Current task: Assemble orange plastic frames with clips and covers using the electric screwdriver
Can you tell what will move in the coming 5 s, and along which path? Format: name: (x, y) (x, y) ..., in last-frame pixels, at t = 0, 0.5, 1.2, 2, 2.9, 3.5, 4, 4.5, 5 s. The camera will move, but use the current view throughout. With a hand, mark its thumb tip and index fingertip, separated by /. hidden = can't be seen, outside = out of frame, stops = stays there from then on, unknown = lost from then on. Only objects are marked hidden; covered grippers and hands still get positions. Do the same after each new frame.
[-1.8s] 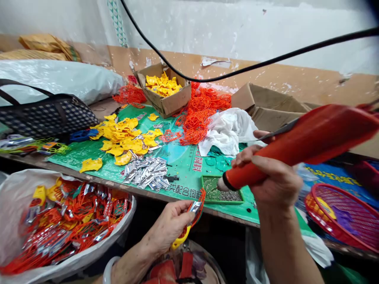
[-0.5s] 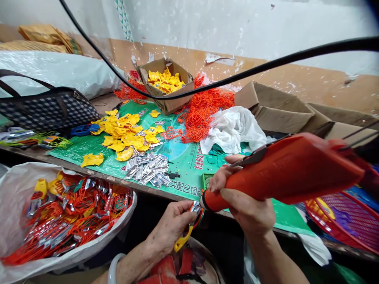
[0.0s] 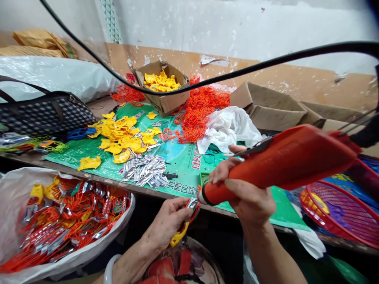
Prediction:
red electric screwdriver: (278, 164) (256, 158) (249, 158) (277, 152) (258, 160) (254, 159) (257, 162) (255, 172) (274, 157)
orange plastic frame with yellow cover: (186, 219) (186, 207) (186, 208) (189, 204) (187, 207) (186, 207) (187, 208) (186, 209) (189, 200)
left hand: (199, 212)/(198, 214) (195, 200)/(191, 204) (193, 196)/(189, 200) (195, 193)/(192, 197) (195, 195)/(193, 201) (195, 196)/(195, 200) (193, 197)/(194, 199) (196, 194)/(191, 201) (195, 189)/(191, 195)
right hand: (224, 179)/(231, 157) (228, 162)/(233, 162) (223, 163)/(229, 162) (238, 161)/(249, 149) (212, 177)/(217, 159) (208, 177)/(213, 159) (205, 180)/(210, 169) (198, 188)/(203, 184) (218, 172)/(227, 160)

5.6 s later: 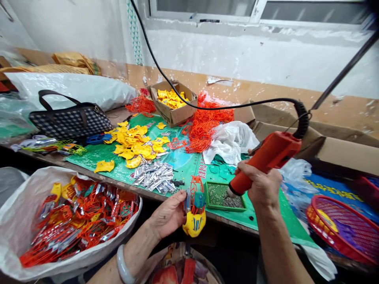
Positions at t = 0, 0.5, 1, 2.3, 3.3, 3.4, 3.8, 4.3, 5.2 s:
red electric screwdriver: (265, 162) (268, 155) (245, 117) stops
orange plastic frame with yellow cover: (195, 207) (185, 224) (182, 223) (152, 221) (156, 213) (160, 209) (167, 204) (172, 189) (181, 185)
silver plastic clip: hidden hidden hidden (173, 185) (176, 174) (178, 176) (187, 192) (186, 189) (189, 189)
left hand: (189, 192)/(193, 194) (185, 197)/(191, 199) (185, 201)/(189, 203) (154, 202)/(157, 203) (158, 193)/(161, 199) (161, 190)/(164, 195) (167, 185)/(172, 186) (169, 184)/(164, 180) (172, 187)/(170, 176)
right hand: (238, 163)/(246, 161) (241, 153)/(250, 152) (223, 164)/(233, 151) (176, 184)/(176, 186) (177, 176)/(180, 179) (181, 177)/(184, 180) (189, 190)/(193, 194) (193, 188)/(192, 194) (196, 186)/(194, 191)

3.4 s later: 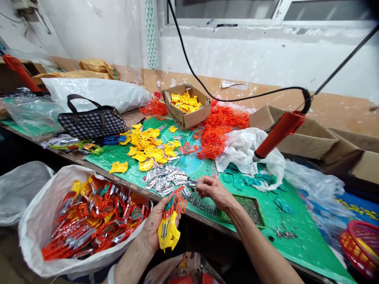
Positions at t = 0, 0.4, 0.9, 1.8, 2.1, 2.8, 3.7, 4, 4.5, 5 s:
orange plastic frame with yellow cover: (172, 218) (180, 213) (186, 199) (195, 195) (199, 196) (219, 201) (231, 210) (227, 207) (221, 204) (230, 209)
silver plastic clip: (191, 184) (201, 203) (201, 200) (205, 201) (209, 203) (214, 209) (235, 230) (231, 225) (224, 223) (226, 229)
left hand: (173, 197)/(177, 203) (180, 193)/(185, 194) (184, 193)/(178, 188) (187, 196)/(184, 184) (182, 193)/(183, 182) (210, 205)/(217, 206) (224, 224)/(229, 224) (219, 219)/(226, 216) (217, 216)/(223, 212) (224, 232)/(230, 221)
right hand: (195, 185)/(197, 188) (204, 201)/(208, 205) (208, 199)/(207, 205) (213, 199)/(209, 203) (214, 200)/(211, 205) (218, 208)/(213, 203) (240, 231)/(248, 233) (239, 230)/(242, 226) (235, 231)/(231, 228) (237, 235)/(236, 229)

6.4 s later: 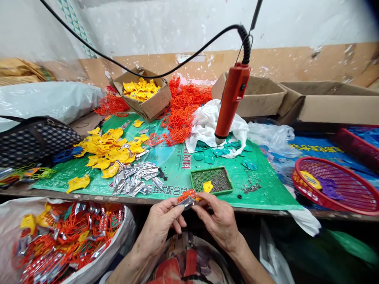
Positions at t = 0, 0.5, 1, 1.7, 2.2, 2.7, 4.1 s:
orange plastic frame with yellow cover: (194, 195) (191, 193) (184, 194) (184, 194) (187, 196) (185, 197) (184, 200)
silver plastic clip: (187, 202) (185, 203) (183, 204) (181, 203) (184, 205) (184, 204) (186, 217)
left hand: (187, 204)/(189, 205) (184, 206)/(187, 205) (183, 208)/(186, 204) (184, 205)/(186, 203) (184, 209)/(188, 206) (185, 212)/(191, 209) (182, 221)/(191, 211)
right hand: (196, 205)/(195, 196) (194, 206)/(192, 202) (193, 206)/(192, 205) (189, 205)/(183, 203) (191, 207)/(188, 206) (189, 216)/(185, 212) (194, 217)/(191, 225)

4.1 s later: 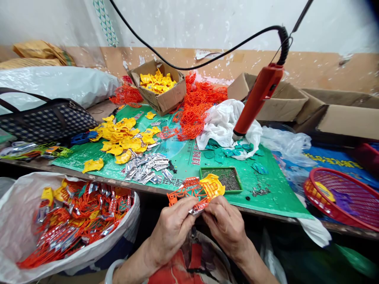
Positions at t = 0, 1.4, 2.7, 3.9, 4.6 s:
orange plastic frame with yellow cover: (197, 192) (200, 196) (206, 199) (205, 195) (202, 213)
silver plastic clip: (198, 207) (205, 213) (207, 216) (204, 209) (200, 235)
left hand: (194, 211)/(203, 203) (194, 217)/(202, 211) (196, 218)/(204, 212) (191, 209)/(199, 212) (193, 234)/(198, 241)
right hand: (206, 209)/(203, 216) (218, 224)/(209, 221) (215, 214)/(212, 214) (214, 210)/(209, 210) (205, 229)/(205, 237)

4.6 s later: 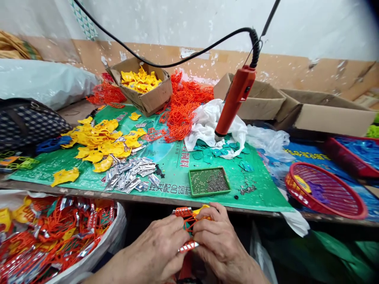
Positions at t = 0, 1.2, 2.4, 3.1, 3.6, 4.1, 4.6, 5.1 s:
red electric screwdriver: (235, 101) (235, 101) (235, 94) (217, 137) (229, 141) (229, 145) (228, 147) (233, 144)
orange plastic frame with yellow cover: (191, 221) (182, 239) (176, 227) (176, 217) (177, 214) (176, 211) (177, 210) (180, 204)
silver plastic clip: (188, 246) (181, 230) (178, 220) (177, 213) (179, 208) (177, 205) (178, 203) (180, 201)
left hand: (181, 246)/(187, 254) (188, 230)/(190, 236) (186, 222)/(190, 224) (183, 211)/(189, 213) (185, 207)/(190, 205) (184, 205)/(189, 203) (184, 203)/(188, 201) (185, 201)/(188, 204)
right hand: (193, 240)/(194, 248) (197, 218)/(194, 205) (234, 111)/(239, 90) (208, 150)/(212, 137) (205, 153)/(211, 151) (207, 156)/(211, 153) (205, 157)/(210, 157) (208, 155)/(213, 155)

